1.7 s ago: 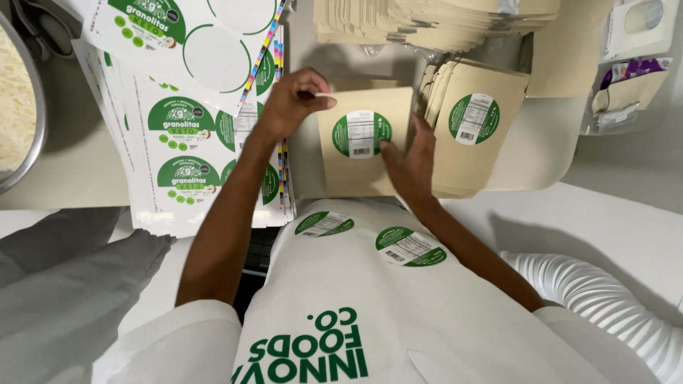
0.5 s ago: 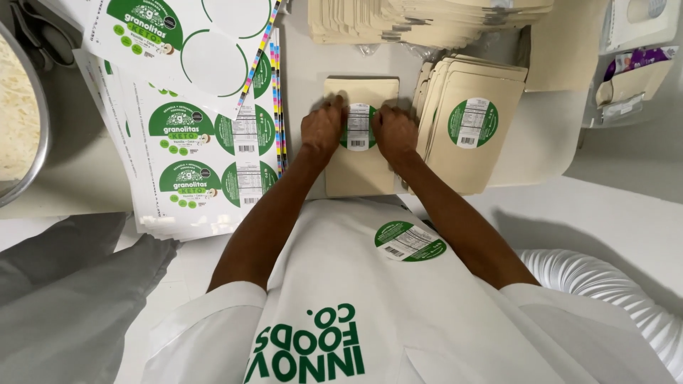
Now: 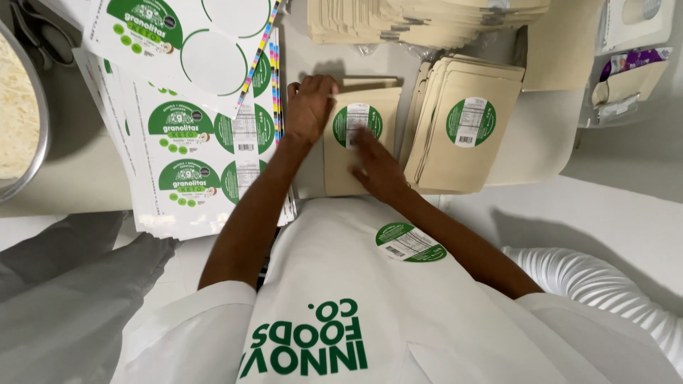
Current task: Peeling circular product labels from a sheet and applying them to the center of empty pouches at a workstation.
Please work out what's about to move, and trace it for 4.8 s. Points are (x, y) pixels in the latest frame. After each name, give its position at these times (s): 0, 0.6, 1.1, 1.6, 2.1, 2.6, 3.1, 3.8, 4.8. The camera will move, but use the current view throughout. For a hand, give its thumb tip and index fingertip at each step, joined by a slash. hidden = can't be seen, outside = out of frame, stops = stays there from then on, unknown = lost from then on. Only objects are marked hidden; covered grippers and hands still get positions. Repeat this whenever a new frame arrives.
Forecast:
kraft paper pouch: (361, 141) (466, 123) (466, 123) (466, 123) (466, 123) hidden hidden hidden hidden
kraft paper pouch: hidden (360, 135) (360, 135) (360, 135) (393, 122) (473, 128) stops
sheet of round green labels: (208, 130) (208, 130) (208, 130) (208, 130) (208, 130) (208, 130) (220, 147) (248, 137) (258, 131)
round green nutrition label: (357, 125) (466, 112) (466, 112) (466, 112) (466, 112) hidden hidden hidden hidden
round green nutrition label: (411, 243) (410, 238) (360, 126) (357, 123) (388, 110) (478, 117) (474, 120) stops
round green nutrition label: (245, 180) (245, 180) (245, 180) (245, 180) (245, 180) (245, 180) (245, 180) (298, 167) (363, 227)
left hand: (331, 100)/(333, 92) (402, 222)/(402, 218) (344, 112)/(338, 115) (330, 93)/(331, 78) (289, 60)/(263, 34) (285, 117)/(226, 85) (289, 177)/(269, 157) (324, 189)/(318, 171) (348, 245)/(353, 242)
right hand: (348, 165)/(352, 133) (490, 139)/(518, 123) (380, 110)/(384, 122) (350, 133)/(347, 113) (420, 132)/(438, 143) (486, 126)/(503, 114) (324, 185)/(324, 174) (325, 182)/(321, 175) (336, 150)/(336, 149)

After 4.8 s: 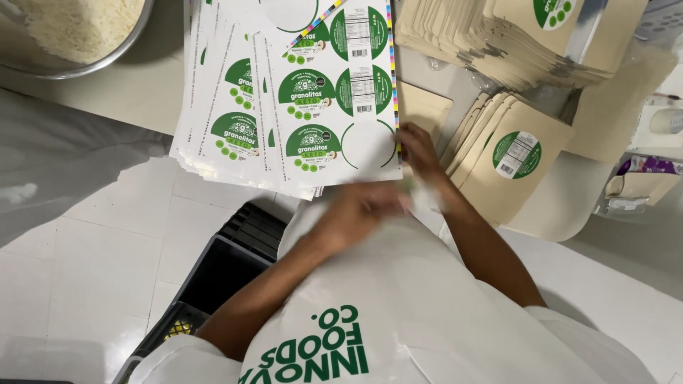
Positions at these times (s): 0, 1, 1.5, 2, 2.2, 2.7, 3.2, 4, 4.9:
sheet of round green labels: (331, 94) (365, 105) (372, 97) (378, 85) (376, 81) outside (299, 28) stops
sheet of round green labels: (267, 123) (267, 123) (267, 123) (267, 123) (267, 123) (267, 123) (267, 123) (329, 88) (332, 88)
round green nutrition label: (418, 197) (443, 253) stops
round green nutrition label: (364, 91) (347, 190) (340, 225) stops
round green nutrition label: (359, 34) (359, 34) (401, 20) outside outside outside (354, 73) (400, 221) (400, 221)
round green nutrition label: hidden hidden hidden hidden hidden (352, 129) (352, 129) (357, 132) (332, 283)
left hand: (401, 208)/(408, 206) (333, 202)/(340, 200) (401, 79)/(408, 40) (399, 56)/(399, 37) (386, 27)/(386, 22) outside (351, 99)/(359, 87) (372, 155)/(371, 142) (361, 142)/(355, 104)
right hand: (392, 136)/(391, 137) (428, 111)/(421, 106) (407, 83)/(405, 68) (411, 75)/(403, 60) (410, 67)/(403, 49) (391, 1)/(399, 14) (428, 65)/(401, 93) (370, 150)/(365, 144) (381, 112)/(377, 103)

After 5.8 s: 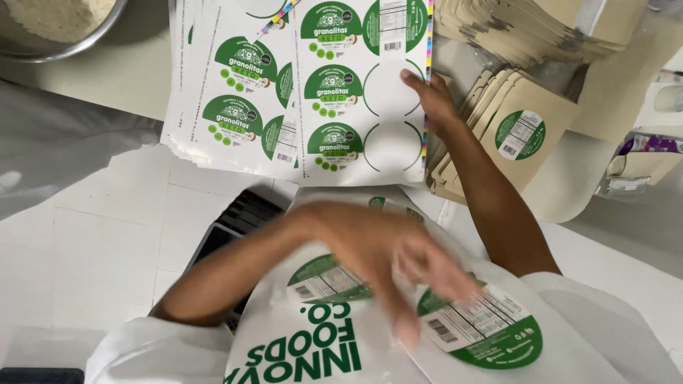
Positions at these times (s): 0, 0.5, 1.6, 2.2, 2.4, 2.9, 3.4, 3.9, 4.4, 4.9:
kraft paper pouch: (404, 124) (404, 124) (404, 124) (404, 124) (404, 124) (404, 124) (417, 121) (530, 135) stops
sheet of round green labels: (361, 90) (384, 87) outside outside stops
round green nutrition label: (336, 214) (336, 214) (336, 214) (336, 214) (336, 214) (336, 214) (336, 214) (348, 217) (346, 162) (398, 121)
round green nutrition label: (480, 325) (489, 311) stops
round green nutrition label: (395, 26) (422, 36) outside (407, 122) (408, 123) (403, 114) (411, 110) (529, 128) stops
left hand: (402, 333)/(482, 293) (408, 64)/(419, 39) (101, 16)/(143, 49) (406, 109)/(383, 64) (402, 97)/(392, 103) (390, 96)/(385, 92) (405, 71)/(408, 62) (372, 187)/(368, 189) (364, 134)/(365, 135) (407, 87)/(402, 85)
right hand: (404, 70)/(416, 73) (411, 75)/(409, 50) outside/(366, 0) (433, 96)/(424, 107) (435, 103)/(426, 116) (427, 91)/(440, 95) (422, 131)/(454, 98) (542, 157)/(566, 154) (445, 133)/(439, 136) (434, 102)/(434, 116)

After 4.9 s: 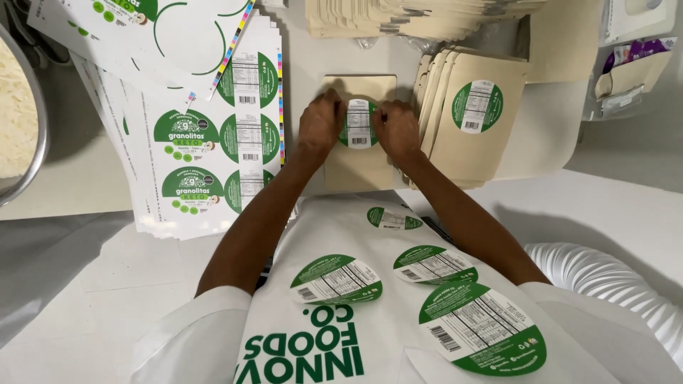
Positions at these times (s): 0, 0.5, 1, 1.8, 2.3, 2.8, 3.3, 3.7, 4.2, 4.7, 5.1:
kraft paper pouch: (360, 133) (360, 133) (399, 108) (468, 125) (468, 126) (503, 109) (494, 113) stops
bundle of blank kraft pouches: (563, 37) (563, 37) (563, 37) (577, 15) (577, 20) outside (387, 153) (368, 147) (369, 150) (377, 144) (368, 132)
clear plastic wrapper: hidden hidden hidden (577, 12) (580, 13) outside (385, 151) (365, 144) (367, 147) (376, 143) (368, 134)
stack of labeled kraft pouches: (466, 118) (466, 118) (466, 118) (466, 121) (465, 122) (502, 107) (492, 111) stops
round green nutrition label: (359, 124) (357, 126) (397, 100) (448, 112) (447, 115) (492, 100) stops
left hand: (344, 104)/(339, 103) (329, 93)/(331, 78) (325, 64)/(318, 55) (451, 137)/(413, 104) (462, 130)/(419, 122) (495, 114)/(445, 81) (391, 163)/(391, 121) (369, 147)/(365, 139) (375, 152)/(369, 142) (338, 142)/(322, 147) (325, 132)/(319, 99)
right hand: (378, 108)/(382, 121) (357, 128)/(350, 112) (429, 120)/(444, 125) (557, 71)/(584, 65) (573, 28)/(582, 41) outside (400, 132)/(399, 119) (373, 159)/(368, 134) (375, 150)/(376, 150) (418, 137)/(432, 144) (411, 122)/(415, 83)

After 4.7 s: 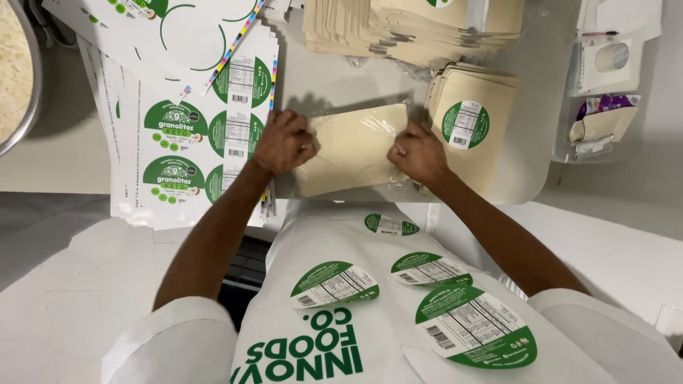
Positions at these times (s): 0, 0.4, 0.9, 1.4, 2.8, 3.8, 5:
bundle of blank kraft pouches: (354, 148) (348, 138) (358, 127) hidden outside (337, 130) (342, 121)
clear plastic wrapper: (354, 148) (348, 140) (358, 130) (336, 119) (381, 123) (533, 23) (549, 15)
left hand: (318, 142)/(303, 147) (307, 133)/(304, 102) (304, 95)/(307, 86) (389, 158)/(411, 115) outside (384, 190)/(388, 156) (326, 121)/(301, 132)
right hand: (394, 146)/(406, 154) (389, 133)/(394, 96) (422, 88)/(414, 82) (414, 103)/(410, 95) (409, 153)/(401, 110) (517, 48)/(519, 30) (529, 36)/(544, 29)

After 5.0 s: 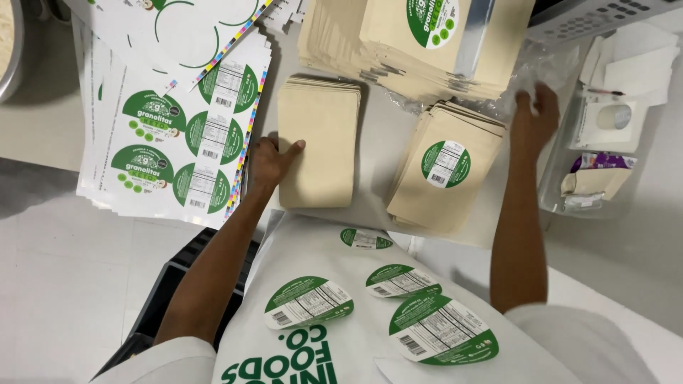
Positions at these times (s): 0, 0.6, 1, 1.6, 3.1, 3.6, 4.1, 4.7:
kraft paper pouch: (443, 172) (414, 171) (410, 174) (410, 174) (410, 174) hidden hidden hidden
kraft paper pouch: (317, 146) (311, 148) (320, 172) (295, 143) (295, 143) (413, 170) (406, 174) (406, 174)
bundle of blank kraft pouches: (318, 142) (302, 141) stops
clear plastic wrapper: (539, 73) (519, 106) stops
stack of labeled kraft pouches: (443, 170) (415, 169) (405, 172) stops
round green nutrition label: (445, 164) (415, 163) (410, 167) (410, 167) (410, 167) hidden hidden hidden
round green nutrition label: (366, 239) (366, 239) (366, 239) (366, 239) (301, 132) (416, 162) (407, 166) (407, 166)
round green nutrition label: (308, 302) (308, 302) (308, 302) (308, 302) (308, 302) (226, 311) (301, 155) (302, 139)
left hand: (302, 139)/(278, 144) (293, 159)/(275, 137) (299, 180)/(271, 168) (309, 202)/(297, 193) (274, 96)/(270, 78) (233, 272)/(240, 276) (282, 131)/(276, 134) (286, 110)/(288, 88)
right hand: (517, 90)/(533, 85) (434, 168)/(460, 174) (398, 203)/(400, 196) (354, 186)/(356, 176) (283, 173)/(288, 146) (431, 185)/(438, 184) (325, 135)/(325, 146) (300, 141)/(311, 127)

